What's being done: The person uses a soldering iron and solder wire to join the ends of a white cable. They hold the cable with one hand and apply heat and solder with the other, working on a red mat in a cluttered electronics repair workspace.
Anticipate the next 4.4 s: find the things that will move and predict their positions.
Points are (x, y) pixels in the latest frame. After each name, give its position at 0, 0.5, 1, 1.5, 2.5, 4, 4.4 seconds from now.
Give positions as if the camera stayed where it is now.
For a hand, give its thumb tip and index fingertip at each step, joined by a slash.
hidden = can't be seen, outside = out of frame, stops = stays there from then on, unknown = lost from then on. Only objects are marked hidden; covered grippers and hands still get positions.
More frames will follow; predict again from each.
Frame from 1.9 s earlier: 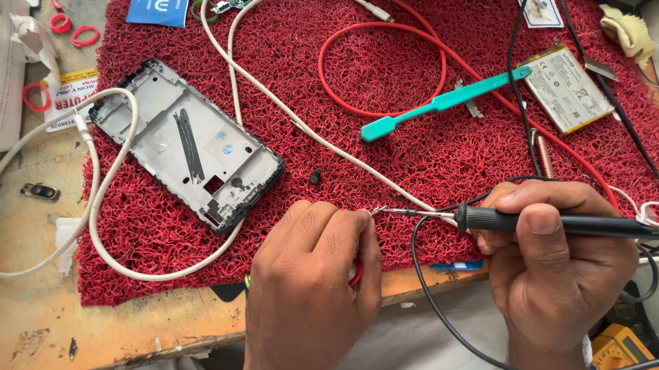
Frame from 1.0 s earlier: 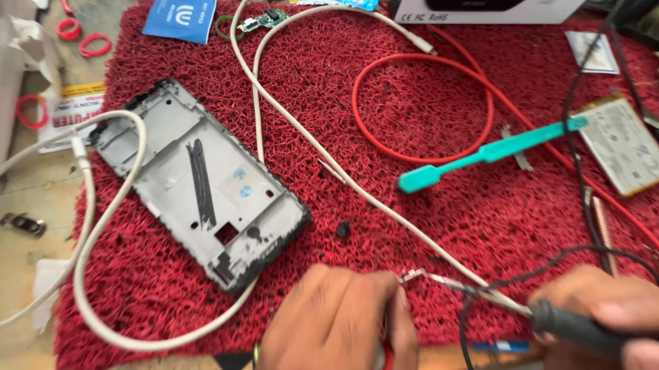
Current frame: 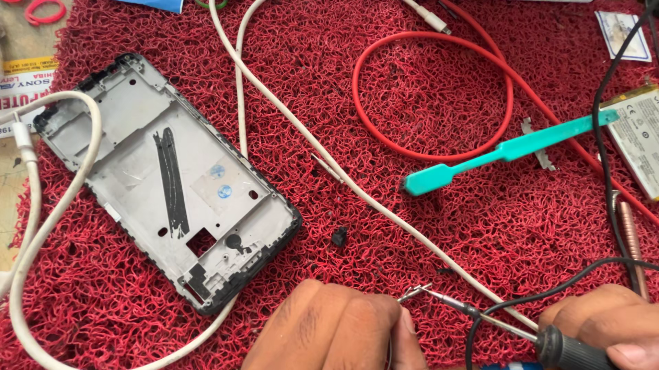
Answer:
black-handled soldering iron: (587, 359) (582, 358) (578, 358) (578, 355) (571, 355) outside outside
left hand: (394, 317)/(386, 321) (386, 321)/(384, 321) (386, 320)/(385, 320) (392, 317)/(391, 324) (399, 320)/(391, 324) (403, 326)/(396, 335) (405, 326)/(398, 335)
right hand: (620, 342)/outside (617, 339)/outside outside/(601, 334) outside/(618, 330) (627, 358)/(596, 333) outside/(600, 356) outside/(599, 357)

